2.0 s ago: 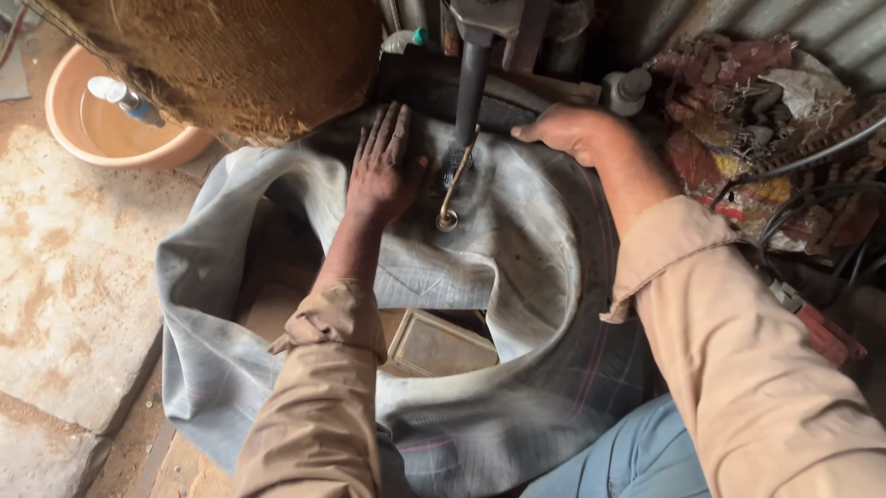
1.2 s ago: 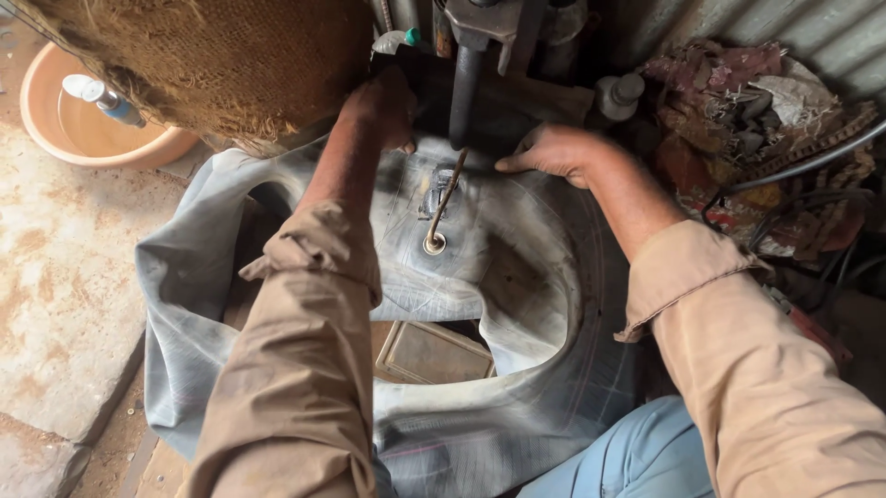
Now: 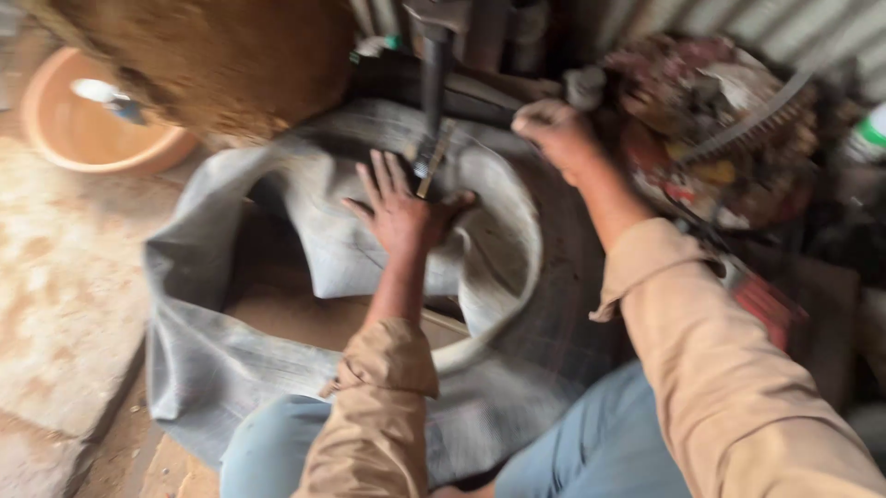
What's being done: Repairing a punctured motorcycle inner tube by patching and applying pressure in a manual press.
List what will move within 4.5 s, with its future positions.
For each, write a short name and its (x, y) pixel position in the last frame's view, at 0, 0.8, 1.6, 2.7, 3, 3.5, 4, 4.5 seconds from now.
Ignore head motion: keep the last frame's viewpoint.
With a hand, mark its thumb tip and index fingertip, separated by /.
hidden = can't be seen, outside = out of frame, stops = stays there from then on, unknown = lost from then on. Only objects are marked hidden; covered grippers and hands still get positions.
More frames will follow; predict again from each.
left hand: (476, 199)/(385, 153) (488, 200)/(401, 152) (491, 199)/(401, 152) (495, 200)/(407, 152) (487, 194)/(399, 151) (483, 197)/(409, 145) (460, 204)/(443, 190) (423, 193)/(424, 180)
right hand: (514, 134)/(518, 125) (534, 335)/(548, 341) (512, 295)/(518, 280) (577, 212)/(565, 223) (509, 129)/(526, 124) (491, 136)/(521, 125) (500, 130)/(525, 127) (510, 136)/(533, 129)

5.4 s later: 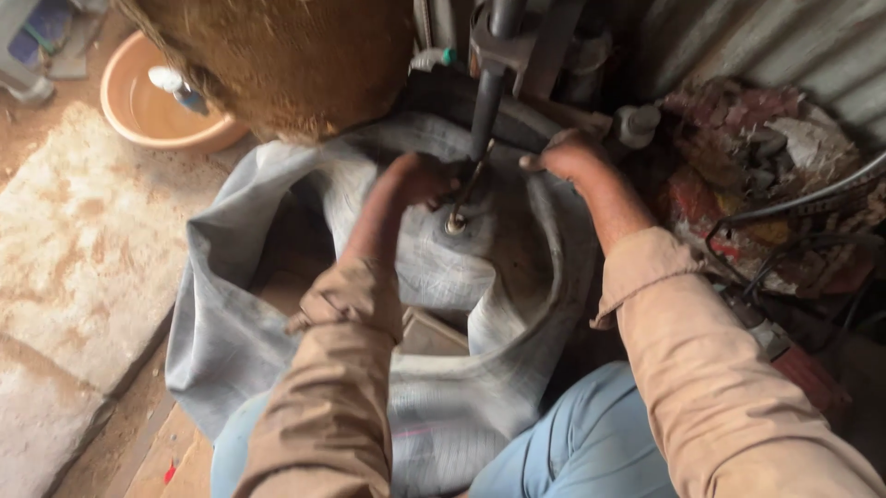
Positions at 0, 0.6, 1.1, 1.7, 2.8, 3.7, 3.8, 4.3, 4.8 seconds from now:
grey rubber inner tube: (426, 270) (431, 270) (429, 269) (388, 261) (422, 253) (406, 250) (405, 262) (412, 254) (400, 261)
left hand: (458, 186)/(462, 183) (461, 181)/(452, 184) (455, 165)/(434, 173) (489, 221)/(418, 176) (374, 247)/(386, 261) (476, 274)/(433, 281) (519, 363)/(473, 351) (576, 370)/(577, 367) (500, 280)/(490, 277)
right hand: (523, 164)/(549, 160) (519, 163)/(547, 155) (524, 159)/(548, 160) (507, 134)/(523, 137) (515, 142)/(529, 143) (508, 134)/(526, 133) (508, 132)/(526, 131) (512, 130)/(530, 134) (526, 115)/(544, 117)

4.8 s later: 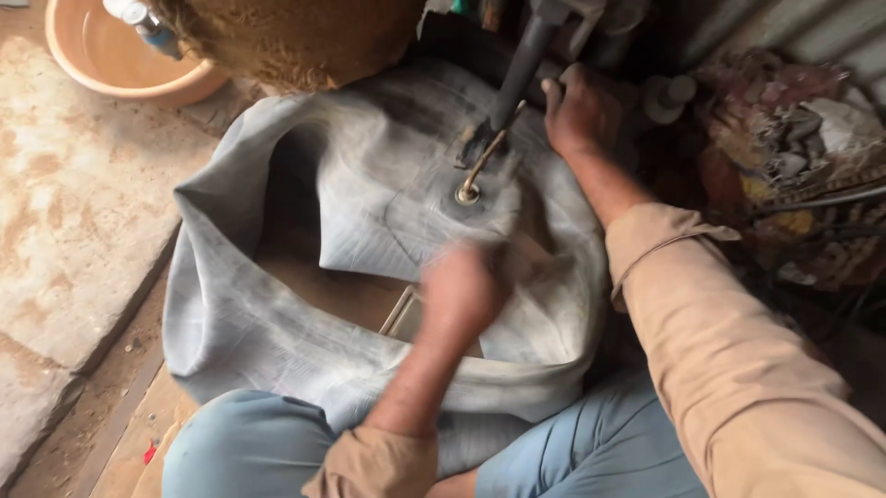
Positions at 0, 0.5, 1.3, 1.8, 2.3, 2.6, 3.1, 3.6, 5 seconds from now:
dark rectangular metal block: hidden hidden hidden (688, 312) (688, 312) (699, 304) (635, 201) (559, 157) (508, 156)
left hand: (520, 265)/(507, 261) (517, 199)/(453, 138) (522, 206)/(456, 136) (535, 209)/(459, 135) (530, 210)/(453, 140) (531, 216)/(455, 144) (529, 215)/(460, 146) (522, 208)/(450, 147) (500, 196)/(486, 200)
right hand: (549, 84)/(568, 87) (550, 80)/(571, 83) (549, 118)/(564, 110) (698, 343)/(725, 287) (704, 318)/(704, 268) (690, 325)/(714, 265) (605, 241)/(680, 152) (539, 194)/(607, 114) (502, 186)/(544, 111)

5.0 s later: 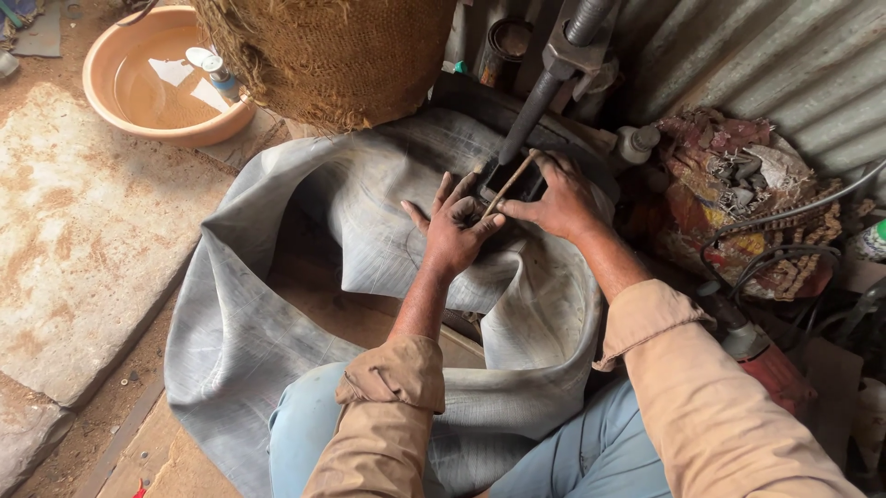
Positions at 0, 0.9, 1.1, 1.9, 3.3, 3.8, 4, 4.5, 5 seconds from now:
grey rubber inner tube: (404, 260) (403, 260) (404, 260) (404, 255) (450, 256) (402, 250) (405, 261) stops
dark rectangular metal block: (512, 180) (500, 173) (500, 169) (506, 167) (499, 159) (503, 171) (500, 181) stops
left hand: (504, 215)/(489, 220) (494, 225)/(478, 194) (471, 204)/(448, 165) (505, 191)/(469, 170) (493, 191)/(472, 169) (505, 204)/(480, 172) (508, 214)/(461, 171) (504, 224)/(452, 172) (506, 225)/(445, 181)
right hand: (503, 208)/(538, 146) (508, 210)/(528, 147) (508, 210)/(525, 148) (504, 217)/(533, 141) (540, 222)/(531, 201) (502, 198)/(527, 140) (499, 211)/(532, 137) (500, 220)/(528, 144) (506, 217)/(519, 153)

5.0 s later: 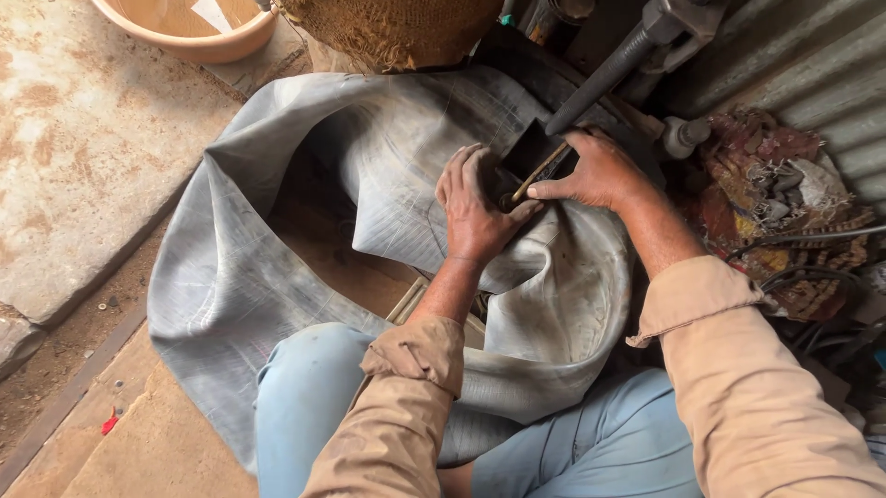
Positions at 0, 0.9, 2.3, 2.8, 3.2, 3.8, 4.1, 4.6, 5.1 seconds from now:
grey rubber inner tube: (415, 228) (409, 233) (405, 230) (411, 228) (412, 225) (425, 228) (426, 221) (487, 229) (478, 231)
dark rectangular metal block: (537, 158) (536, 157) (532, 155) (535, 155) (534, 154) (537, 153) (539, 149) (542, 134) (534, 140)
left hand: (536, 206)/(481, 145) (519, 209)/(483, 171) (513, 207)/(505, 193) (515, 204)/(495, 182) (517, 205)/(493, 177) (551, 199)/(510, 137) (544, 182)/(511, 146) (542, 170)/(516, 154) (536, 174)/(510, 143)
right hand: (534, 197)/(559, 131) (535, 201)/(561, 134) (537, 195)/(561, 129) (537, 195)/(561, 131) (535, 192)/(559, 131) (536, 193)/(553, 144) (556, 183)/(577, 131) (579, 227)/(560, 179) (558, 218)/(544, 179)

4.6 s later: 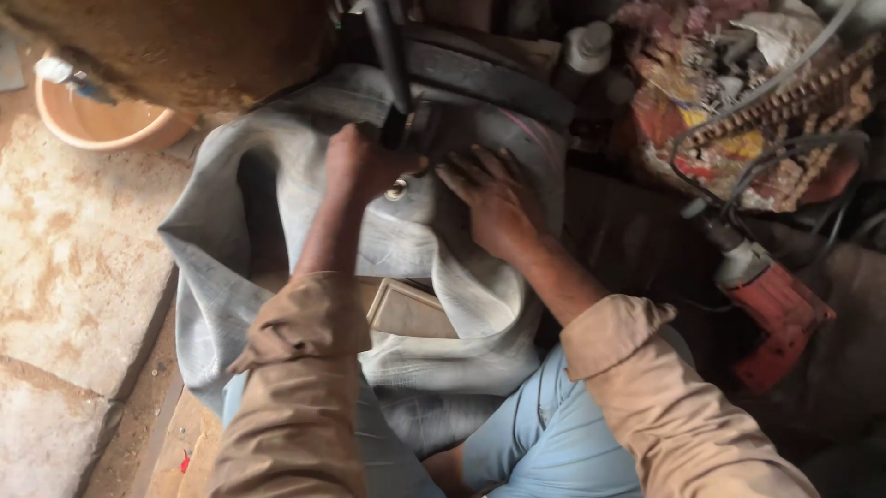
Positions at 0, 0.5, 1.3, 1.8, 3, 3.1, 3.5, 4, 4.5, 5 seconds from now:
grey rubber inner tube: (388, 242) (384, 245) (328, 255) (319, 255) (321, 249) (327, 245) (323, 243) (324, 238) (319, 247) (322, 250)
dark rectangular metal block: (407, 127) (404, 135) (400, 152) (396, 149) (400, 148) (405, 148) (406, 144) (410, 135) (403, 142) (396, 147)
left hand: (420, 163)/(393, 156) (419, 168)/(385, 147) (423, 180)/(369, 146) (423, 182)/(368, 145) (426, 176)/(375, 142) (429, 175)/(376, 140) (428, 174)/(378, 136) (431, 169)/(379, 135) (425, 170)/(371, 135) (422, 173)/(367, 138)
right hand: (483, 204)/(443, 164) (462, 202)/(434, 167) (435, 119)/(439, 108) (441, 122)/(443, 118) (718, 158)/(711, 144) (746, 229)/(736, 219) (778, 317)/(776, 306) (788, 394)/(784, 383) (613, 321)/(625, 321) (644, 328)/(655, 319)

